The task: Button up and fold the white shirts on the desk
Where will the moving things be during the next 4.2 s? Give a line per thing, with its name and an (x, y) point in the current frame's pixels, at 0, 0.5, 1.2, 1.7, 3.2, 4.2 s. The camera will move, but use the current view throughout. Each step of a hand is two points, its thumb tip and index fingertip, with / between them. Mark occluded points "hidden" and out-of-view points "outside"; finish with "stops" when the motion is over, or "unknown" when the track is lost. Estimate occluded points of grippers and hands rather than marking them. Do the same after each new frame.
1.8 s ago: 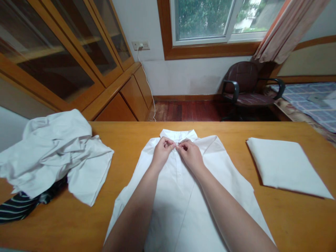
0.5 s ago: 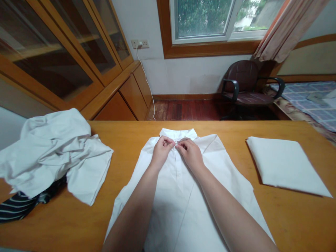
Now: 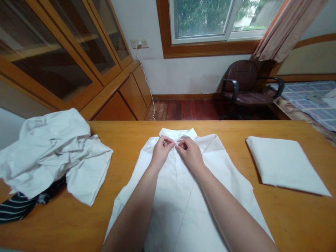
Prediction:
left hand: (175, 143)/(171, 142) (174, 143)/(171, 142) (173, 142)/(172, 142) (172, 143)/(172, 142) (172, 144)/(172, 143) (178, 145)/(178, 146)
right hand: (178, 146)/(179, 147) (182, 145)/(184, 134) (182, 142)/(178, 140) (186, 141)/(181, 137) (191, 139)/(188, 135) (193, 139)/(191, 135)

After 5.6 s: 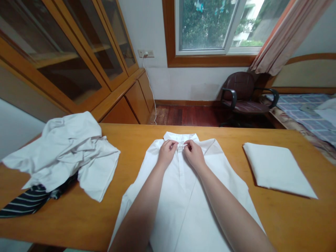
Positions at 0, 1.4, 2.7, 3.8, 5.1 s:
left hand: (177, 144)/(179, 145) (164, 190)/(174, 189) (169, 197)/(173, 198) (160, 195)/(168, 188) (193, 186)/(193, 189)
right hand: (187, 147)/(184, 145) (201, 173)/(195, 166) (184, 203)/(185, 196) (224, 186)/(219, 185) (196, 182)/(197, 182)

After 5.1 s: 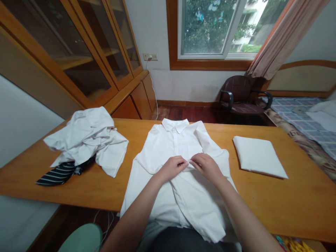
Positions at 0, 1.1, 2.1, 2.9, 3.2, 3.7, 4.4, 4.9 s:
left hand: (188, 165)/(188, 168) (180, 159)/(180, 162) (182, 159)/(181, 163) stops
right hand: (190, 162)/(191, 163) (186, 162)/(182, 160) (186, 161)/(185, 164) stops

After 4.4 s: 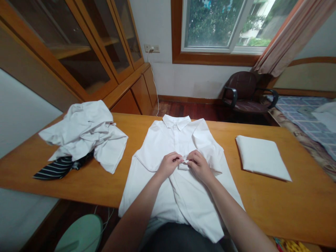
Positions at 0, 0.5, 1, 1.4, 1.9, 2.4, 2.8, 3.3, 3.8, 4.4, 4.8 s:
left hand: (183, 160)/(183, 161) (183, 159)/(184, 161) (180, 155)/(180, 156) (176, 153)/(175, 154) (173, 153)/(177, 154) (190, 174)/(192, 175) (202, 211)/(207, 199) (183, 153)/(181, 154) (178, 159)/(176, 159) (180, 155)/(176, 150) (184, 158)/(186, 156)
right hand: (187, 161)/(188, 164) (188, 160)/(187, 163) (192, 157)/(191, 159) (190, 166)/(186, 153) (237, 146)/(238, 139) (252, 156)/(250, 152) (217, 157)/(213, 157) (214, 158)/(210, 157) (193, 157)/(194, 146) (195, 158)/(200, 149) (194, 158)/(190, 153)

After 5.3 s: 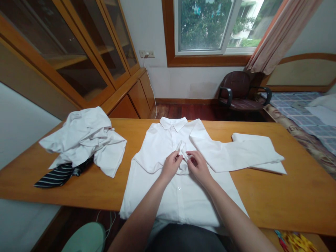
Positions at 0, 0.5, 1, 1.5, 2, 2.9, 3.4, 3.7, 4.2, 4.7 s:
right hand: (189, 160)/(186, 153) (185, 161)/(185, 160) (186, 160)/(185, 162) (189, 159)/(188, 162) stops

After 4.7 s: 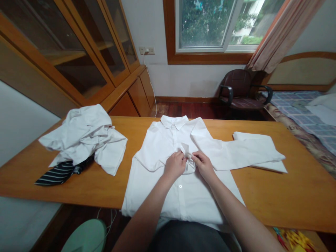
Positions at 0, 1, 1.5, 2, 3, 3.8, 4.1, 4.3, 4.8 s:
left hand: (185, 159)/(186, 160) (181, 153)/(182, 158) (188, 159)/(183, 159) (120, 144)/(116, 143) (172, 145)/(173, 137) (172, 143)/(171, 141) (173, 144)/(171, 143) (172, 144)/(170, 145) (172, 144)/(168, 145)
right hand: (192, 157)/(191, 158) (194, 154)/(194, 155) (194, 155)/(189, 156) (193, 155)/(189, 157) (189, 157)/(185, 159) (175, 144)/(176, 144) stops

